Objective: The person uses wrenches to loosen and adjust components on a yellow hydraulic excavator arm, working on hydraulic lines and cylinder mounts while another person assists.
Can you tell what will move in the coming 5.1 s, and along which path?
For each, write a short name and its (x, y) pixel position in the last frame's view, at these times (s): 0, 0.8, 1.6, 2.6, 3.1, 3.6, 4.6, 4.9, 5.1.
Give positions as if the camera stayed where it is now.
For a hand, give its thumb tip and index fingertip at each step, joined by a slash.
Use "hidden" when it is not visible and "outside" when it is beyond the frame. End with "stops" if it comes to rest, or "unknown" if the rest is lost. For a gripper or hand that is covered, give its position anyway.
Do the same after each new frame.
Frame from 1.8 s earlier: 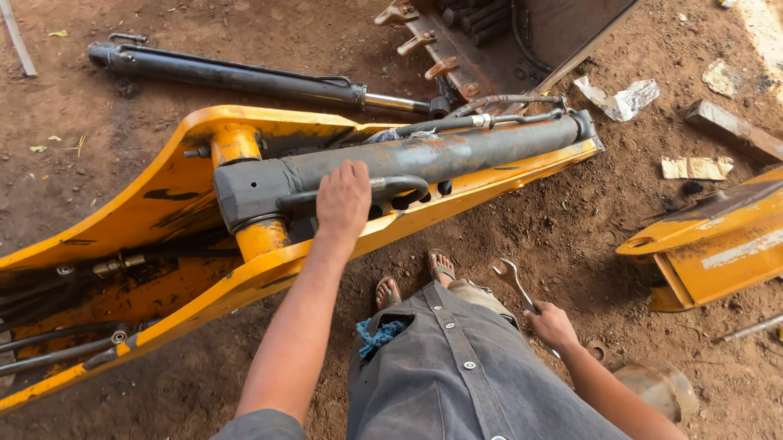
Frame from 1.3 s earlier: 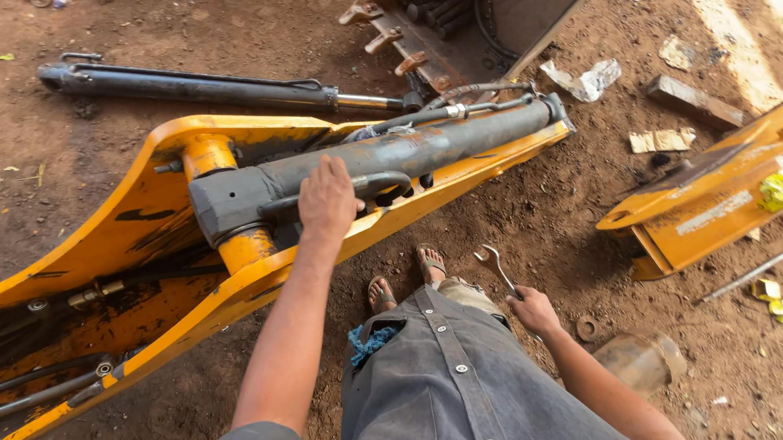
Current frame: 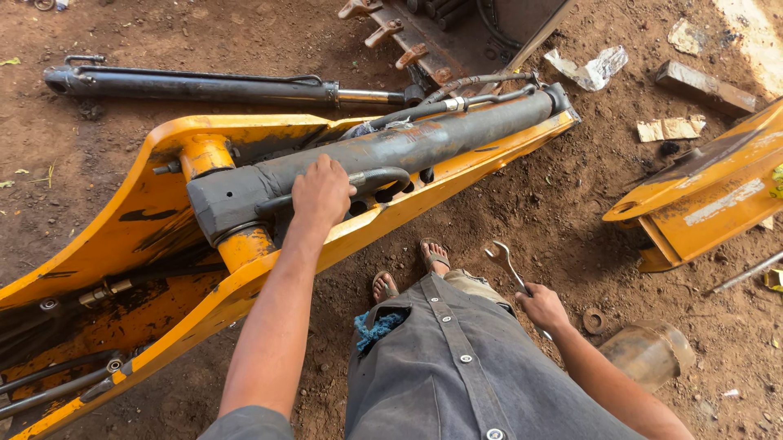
steel open-ended wrench: (520, 284) (519, 267) (398, 207) (423, 185) (419, 150) (415, 98) (453, 140) (444, 145) (445, 160)
left hand: (352, 190)/(334, 174) (355, 187)/(341, 179) (357, 184)/(343, 170) (350, 185)/(333, 178) (347, 183)/(331, 172) (338, 146)/(336, 144) (352, 166)/(350, 158) (365, 178)/(349, 162) (357, 182)/(351, 172)
right hand: (512, 288)/(517, 296) (511, 274)/(512, 279) (396, 221)/(397, 225) (439, 197)/(415, 173) (444, 146)/(426, 130) (431, 84)/(424, 92) (477, 142)/(461, 137) (464, 147)/(447, 136) (472, 169)/(459, 167)

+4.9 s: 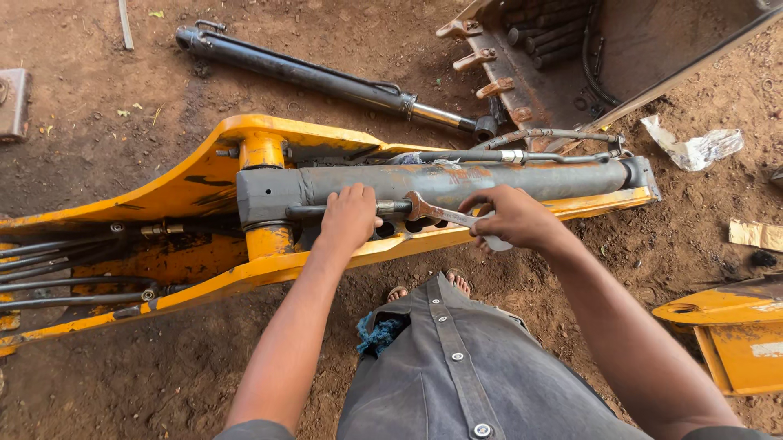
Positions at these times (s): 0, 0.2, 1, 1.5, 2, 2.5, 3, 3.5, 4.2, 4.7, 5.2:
steel open-ended wrench: (458, 219) (457, 231) (462, 238) (499, 224) (501, 231) (497, 217) (497, 214) (493, 224) (442, 265) (481, 236) (468, 245)
left hand: (379, 222)/(368, 203) (371, 223)/(370, 211) (379, 225)/(373, 213) (378, 209)/(381, 203) (393, 221)/(385, 204) (390, 225)/(382, 204) (373, 225)/(369, 206) (364, 215)/(366, 213) (367, 226)/(367, 211) (373, 229)/(367, 213) (364, 218)/(365, 213)
right hand: (475, 228)/(464, 210) (481, 250)/(471, 241) (484, 262)/(471, 250) (517, 248)/(505, 239) (523, 254)/(507, 244) (494, 248)/(489, 244) (469, 234)/(450, 252) (463, 248)/(445, 267) (437, 268)/(432, 294) (455, 259)/(452, 276) (452, 266)/(450, 282)

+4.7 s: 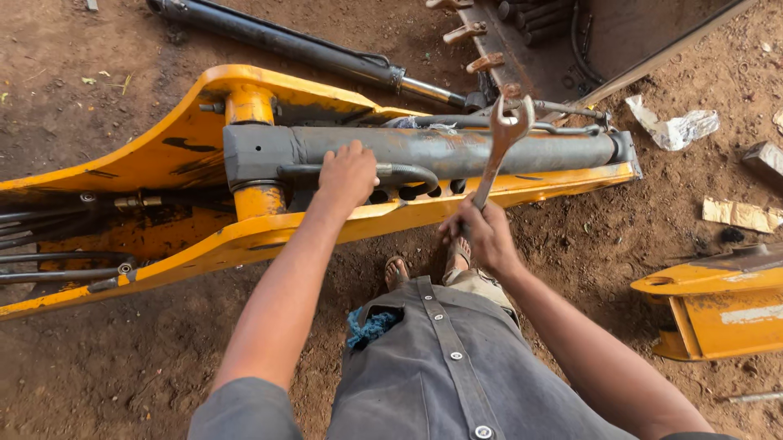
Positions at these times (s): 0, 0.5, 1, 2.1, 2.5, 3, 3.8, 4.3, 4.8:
steel open-ended wrench: (487, 181) (473, 193) (457, 215) (458, 203) (449, 204) (447, 208) (467, 202) (467, 199) (469, 184)
left hand: (373, 181)/(367, 165) (364, 170)/(365, 164) (373, 182)/(366, 165) (364, 167)/(366, 154) (365, 170)/(365, 157) (363, 166)/(365, 165) (371, 175)/(370, 168) stops
right hand: (461, 206)/(457, 223) (456, 215)/(453, 231) (453, 237)/(455, 253) (450, 226)/(451, 244) (445, 227)/(448, 243) (443, 231)/(446, 248) (460, 226)/(458, 242) (458, 221)/(459, 240) (468, 212)/(471, 228)

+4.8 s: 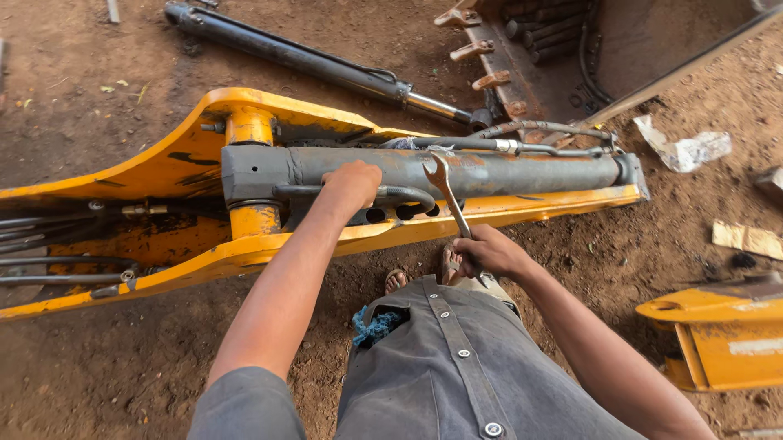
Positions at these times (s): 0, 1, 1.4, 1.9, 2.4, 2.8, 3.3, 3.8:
steel open-ended wrench: (458, 214) (478, 167) (518, 155) (455, 125) (404, 115) (420, 221) (430, 110) (403, 104)
left hand: (361, 203)/(369, 193) (413, 185)/(399, 150) (460, 163)/(456, 163) (361, 132)/(334, 120) (352, 136)/(325, 141) (356, 131)/(331, 137) (356, 128)/(334, 136) (344, 129)/(329, 135)
right hand: (456, 242)/(459, 257) (487, 188)/(472, 195) (510, 136)/(499, 161) (446, 116)/(449, 130) (398, 104)/(402, 118) (422, 249)/(425, 235) (433, 85)/(434, 103) (395, 89)/(403, 105)

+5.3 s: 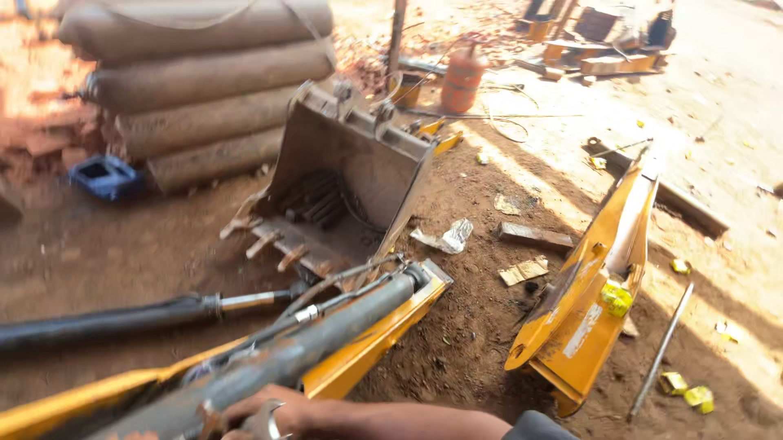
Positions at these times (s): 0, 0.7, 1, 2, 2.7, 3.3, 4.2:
steel open-ended wrench: (263, 424) (241, 400) (245, 395) (408, 385) (426, 386) (416, 356) (413, 345)
right hand: outside/(220, 431) (195, 431)/(185, 421) (216, 431)/(186, 412) (381, 390)/(388, 404) (400, 390)/(406, 403) (393, 360)/(401, 373) (390, 349)/(397, 361)

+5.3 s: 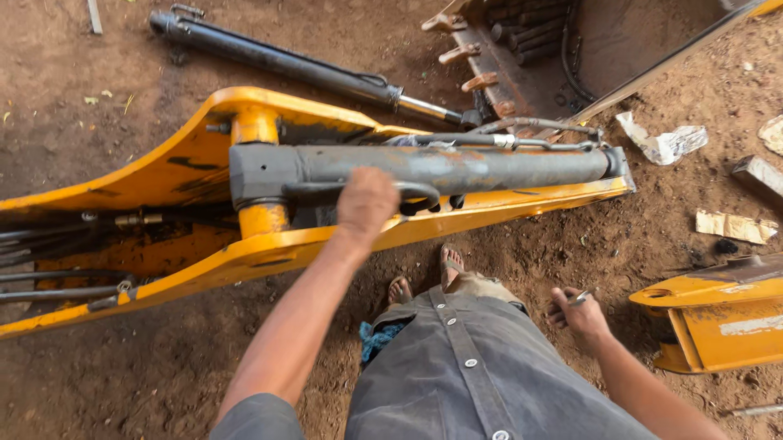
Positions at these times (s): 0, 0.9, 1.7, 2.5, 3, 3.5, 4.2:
steel open-ended wrench: (576, 301) (602, 297) (674, 253) (644, 258) (651, 289) (689, 370) outside
blue rag: (378, 339) (378, 339) (378, 339) (378, 339) (443, 342) (464, 293) (479, 284)
curved grey hydraulic hose with metal fitting: (416, 189) (417, 198) (441, 188) (413, 199) stops
left hand: (390, 196)/(388, 198) (435, 209)/(438, 194) (459, 178)/(445, 160) (477, 225)/(481, 212) (466, 273)/(481, 265) (482, 214)/(492, 212) (496, 238)/(506, 218)
right hand: (551, 284)/(545, 300) (573, 269)/(563, 281) (648, 242)/(645, 255) (618, 245)/(615, 261) (622, 271)/(616, 285) (659, 343)/(648, 354) outside

